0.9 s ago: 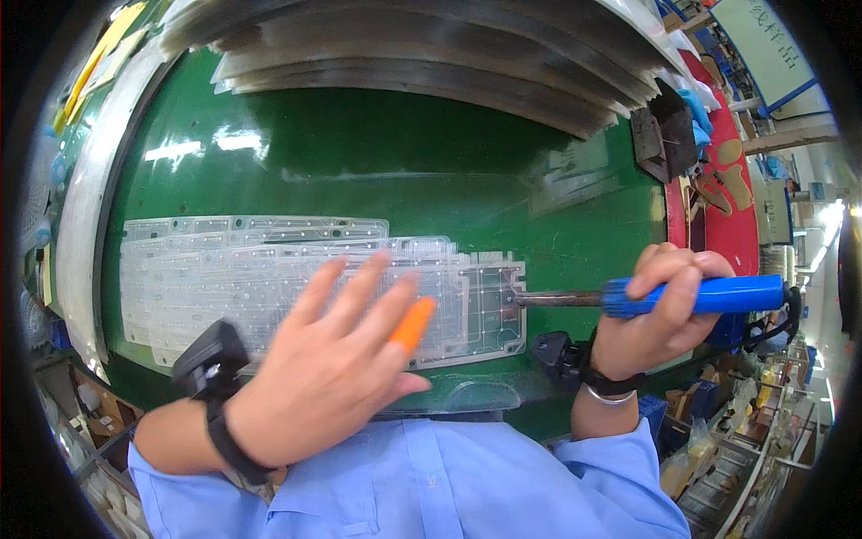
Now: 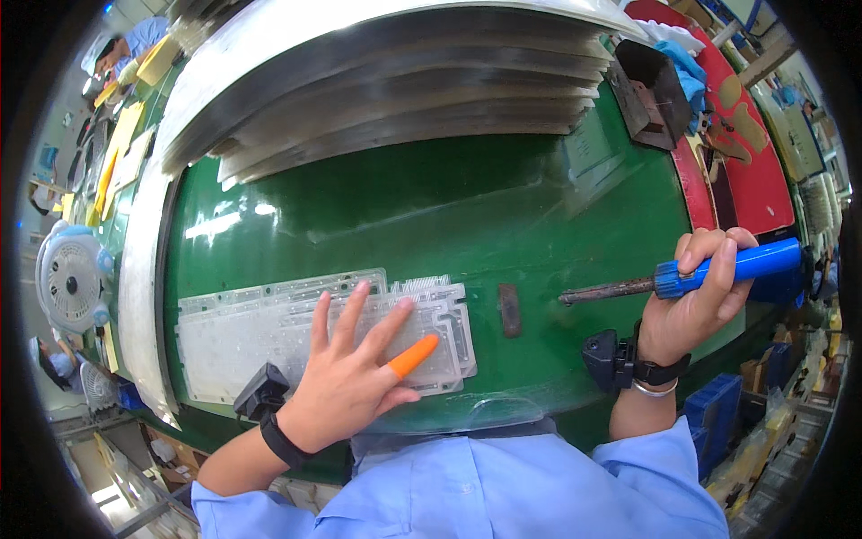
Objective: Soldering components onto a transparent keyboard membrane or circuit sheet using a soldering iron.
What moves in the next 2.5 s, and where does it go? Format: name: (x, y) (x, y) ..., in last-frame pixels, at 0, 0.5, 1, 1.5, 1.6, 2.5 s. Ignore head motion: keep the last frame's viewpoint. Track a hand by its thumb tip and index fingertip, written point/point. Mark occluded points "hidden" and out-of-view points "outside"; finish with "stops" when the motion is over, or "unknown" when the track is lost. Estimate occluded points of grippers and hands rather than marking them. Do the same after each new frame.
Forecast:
blue-handled soldering iron: (687, 276) (684, 271) (687, 274) (680, 274) (679, 273) (702, 264)
shiny silver keyboard backing plate: (391, 13) (391, 13) (391, 13) (391, 13) (391, 13) (319, 344)
left hand: (424, 402)/(424, 350) (394, 299)/(390, 255) (420, 381)/(431, 336) (345, 129)/(320, 57) (315, 59)/(295, 8) (308, 380)/(303, 370)

